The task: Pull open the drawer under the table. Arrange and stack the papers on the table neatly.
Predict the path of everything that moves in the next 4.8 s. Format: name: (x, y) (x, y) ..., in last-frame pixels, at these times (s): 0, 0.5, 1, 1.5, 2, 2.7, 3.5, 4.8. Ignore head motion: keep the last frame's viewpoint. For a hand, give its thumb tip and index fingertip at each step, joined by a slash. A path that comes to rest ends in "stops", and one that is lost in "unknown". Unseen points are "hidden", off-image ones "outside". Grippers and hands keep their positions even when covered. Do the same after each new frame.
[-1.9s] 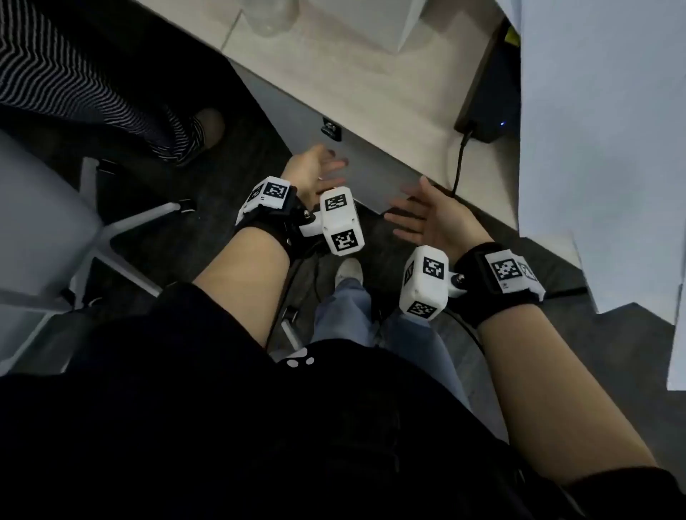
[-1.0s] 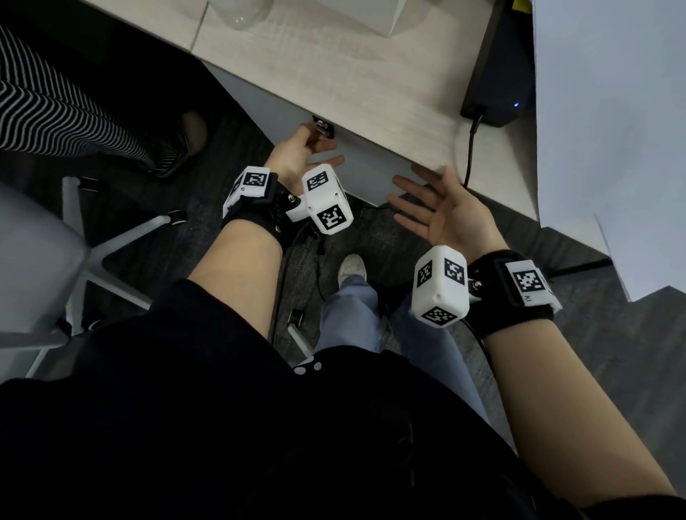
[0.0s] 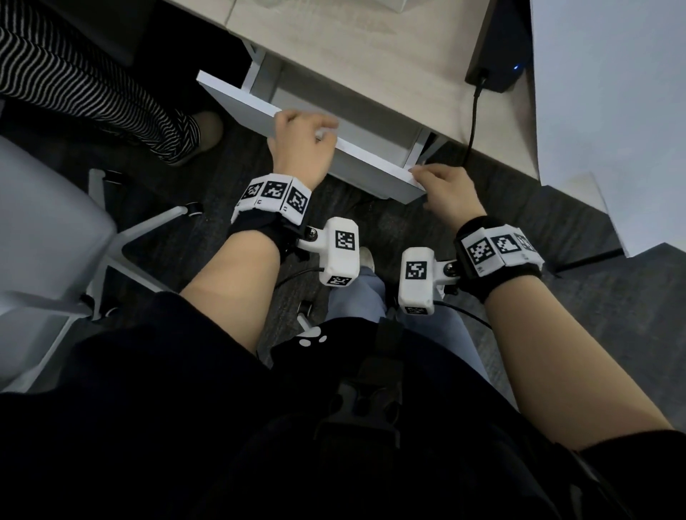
white desk drawer: (327, 131) (308, 170) (295, 196) (292, 200) (286, 161) stops
left hand: (326, 130)/(337, 120) (297, 196)/(299, 203) (277, 246)/(282, 249) (272, 250)/(277, 257) (369, 186)/(374, 194) (650, 130)/(639, 118) outside outside
right hand: (413, 168)/(407, 172) (383, 228)/(374, 247) (359, 268)/(358, 298) (355, 272)/(352, 299) (435, 203)/(422, 207) outside outside outside

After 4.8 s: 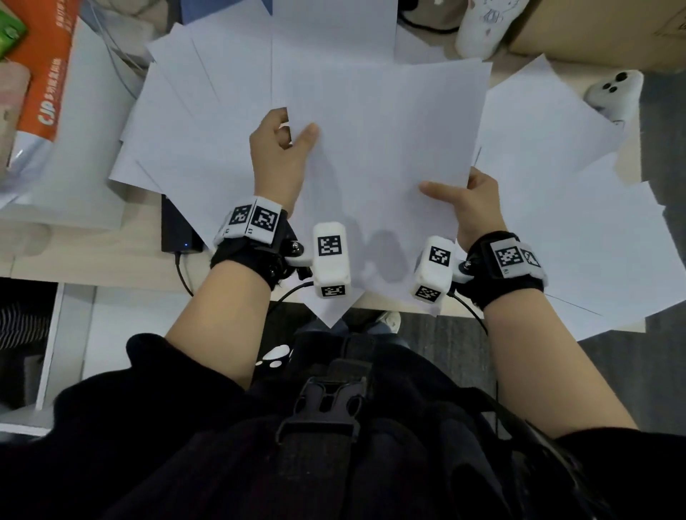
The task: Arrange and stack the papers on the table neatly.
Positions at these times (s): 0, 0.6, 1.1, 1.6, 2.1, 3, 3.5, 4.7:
stack of white paper: (384, 177) (424, 146) (452, 162) (505, 264) (527, 275) (516, 277) (514, 266) (506, 160)
left hand: (319, 123)/(311, 115) (363, 120)/(361, 105) (403, 147)/(402, 128) (465, 200)/(469, 182) (501, 185)/(506, 155) (508, 199)/(515, 182) (476, 228)/(472, 219) (466, 141)/(473, 107)
right hand: (417, 189)/(427, 175) (440, 161)/(459, 137) (462, 190)/(477, 178) (546, 276)/(555, 279) (568, 285)/(585, 294) (568, 288)/(580, 299) (563, 282)/(578, 289) (555, 178)/(588, 160)

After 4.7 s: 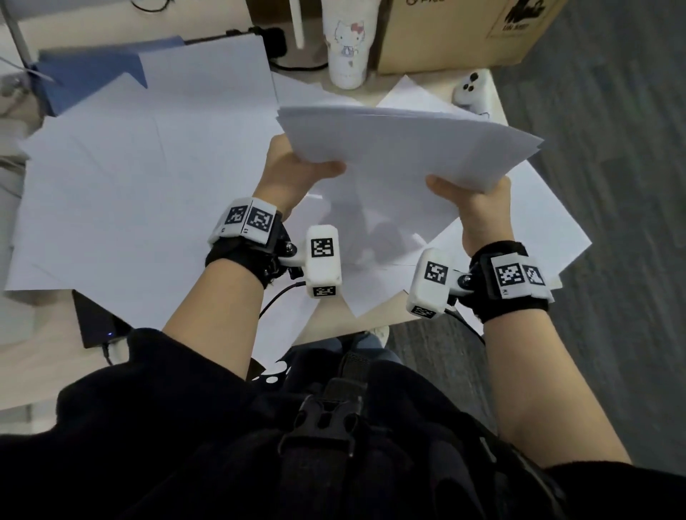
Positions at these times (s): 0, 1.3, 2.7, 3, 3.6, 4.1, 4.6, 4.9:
stack of white paper: (397, 172) (383, 147) (449, 223) (446, 215) (441, 182) (434, 182) (422, 200) (426, 132)
white paper sheet: (413, 97) (413, 97) (413, 97) (440, 98) (418, 68) (394, 88) hidden hidden
left hand: (343, 170)/(337, 141) (341, 149)/(328, 132) (360, 181)/(344, 156) (367, 160)/(346, 140) (344, 170)/(356, 153) (347, 178)/(364, 154) (356, 200)/(363, 188) (343, 172)/(349, 143)
right hand: (425, 185)/(442, 166) (404, 181)/(423, 151) (470, 228)/(480, 230) (470, 218)/(476, 218) (464, 198)/(457, 200) (463, 200)/(451, 200) (456, 211)/(493, 185) (458, 167)/(466, 160)

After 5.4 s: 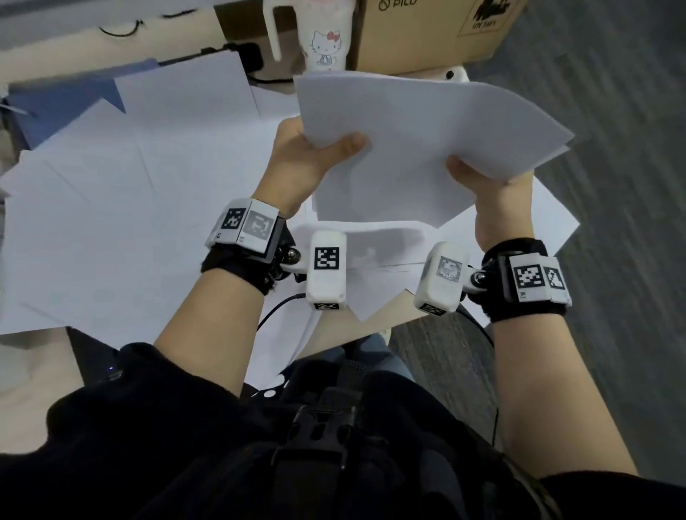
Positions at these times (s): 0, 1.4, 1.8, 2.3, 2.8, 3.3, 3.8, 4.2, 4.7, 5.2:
stack of white paper: (413, 150) (494, 242) (525, 273) (512, 273) (507, 264) (530, 246) (599, 202) (622, 130) (499, 183) (496, 187)
white paper sheet: (549, 220) (549, 220) (549, 220) (526, 198) (526, 194) (566, 160) (656, 87) (600, 88) (532, 89) hidden
left hand: (360, 139)/(355, 124) (439, 174)/(436, 187) (455, 216)/(452, 192) (471, 206)/(471, 185) (463, 213)/(467, 201) (443, 223)/(448, 204) (486, 119)/(485, 137) (532, 102)/(520, 84) (436, 165)/(438, 143) (454, 158)/(450, 152)
right hand: (446, 167)/(469, 140) (525, 249)/(547, 252) (554, 278)/(564, 275) (543, 272)/(549, 271) (530, 263)/(534, 260) (559, 260)/(561, 267) (639, 237)/(652, 250) (643, 174)/(666, 185) (530, 202)/(550, 192) (527, 211)/(547, 199)

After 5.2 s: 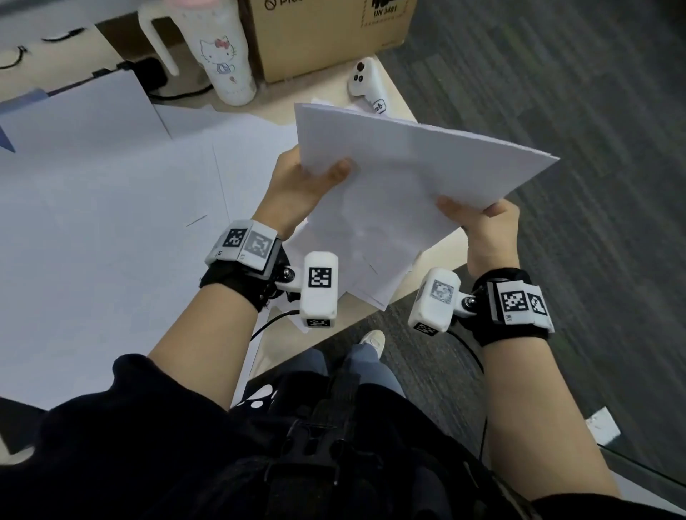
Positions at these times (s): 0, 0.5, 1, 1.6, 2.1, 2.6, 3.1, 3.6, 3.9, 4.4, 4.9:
stack of white paper: (397, 182) (404, 166) (361, 153) (290, 256) (236, 293) (243, 278) (262, 288) (288, 306) stops
white paper sheet: hidden hidden hidden (111, 330) (72, 351) (80, 304) (149, 339) (167, 311) (180, 315) (178, 313) (185, 303)
left hand: (348, 159)/(345, 153) (352, 185)/(351, 167) (315, 191)/(309, 181) (192, 290)/(186, 284) (130, 379)/(75, 422) (132, 378)/(120, 351) (147, 391)/(161, 380) (169, 351)/(133, 350) (171, 353)/(112, 348) (183, 342)/(149, 331) (189, 337)/(181, 328)
right hand: (432, 202)/(447, 188) (419, 195)/(442, 167) (393, 180)/(406, 171) (314, 259)/(318, 252) (260, 290)/(263, 287) (265, 280)/(275, 276) (283, 285)/(292, 286) (303, 304)/(313, 295) (306, 303)/(314, 302) (307, 301)/(315, 302) (309, 294)/(322, 289)

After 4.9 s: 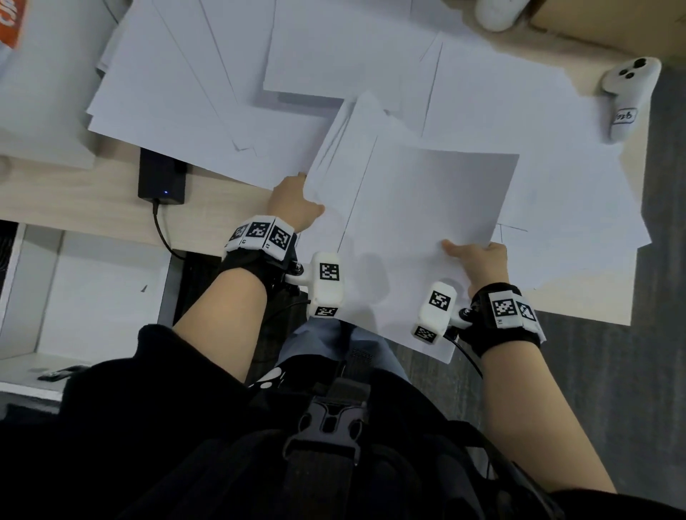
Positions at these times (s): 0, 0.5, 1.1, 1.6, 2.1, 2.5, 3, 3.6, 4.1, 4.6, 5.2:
stack of white paper: (418, 236) (430, 144) (441, 63) (424, 76) (410, 102) (421, 82) (425, 115) (422, 109) (416, 100) (404, 66) (397, 95)
white paper sheet: (348, 172) (342, 102) hidden hidden hidden hidden hidden hidden hidden hidden hidden
left hand: (321, 204)/(315, 193) (305, 168)/(306, 145) (325, 139)/(325, 98) (347, 88)/(344, 58) (339, 109)/(341, 64) (352, 80)/(348, 27) (348, 71)/(342, 55) (364, 90)/(361, 73) (353, 109)/(351, 82) (337, 90)/(338, 91) (291, 59)/(258, 25)
right hand: (439, 243)/(457, 246) (468, 179)/(494, 174) (480, 118)/(516, 102) (482, 105)/(490, 86) (461, 123)/(478, 88) (474, 99)/(503, 61) (476, 126)/(504, 86) (453, 128)/(479, 95) (451, 117)/(469, 91) (426, 115)/(431, 110) (423, 105)/(426, 104)

